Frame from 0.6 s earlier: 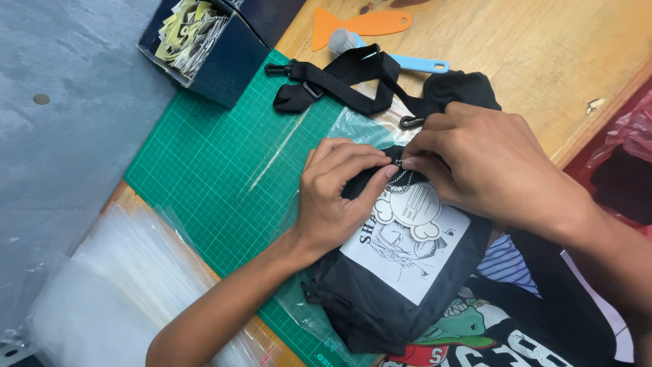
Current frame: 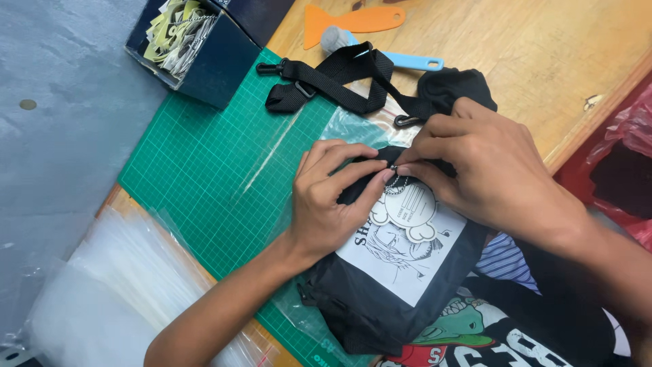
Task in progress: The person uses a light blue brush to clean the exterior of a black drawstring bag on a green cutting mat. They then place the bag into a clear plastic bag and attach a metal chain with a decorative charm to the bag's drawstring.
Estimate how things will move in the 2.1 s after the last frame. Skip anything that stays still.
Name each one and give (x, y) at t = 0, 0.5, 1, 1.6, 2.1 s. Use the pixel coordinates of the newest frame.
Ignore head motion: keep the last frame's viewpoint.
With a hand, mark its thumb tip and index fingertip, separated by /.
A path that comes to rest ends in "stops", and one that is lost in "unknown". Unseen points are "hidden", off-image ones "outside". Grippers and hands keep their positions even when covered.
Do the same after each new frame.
left hand: (389, 173)/(384, 165) (392, 172)/(384, 160) (393, 173)/(394, 152) stops
right hand: (403, 167)/(406, 160) (402, 165)/(404, 159) (410, 156)/(411, 159) (419, 160)/(420, 149) (415, 157)/(421, 160)

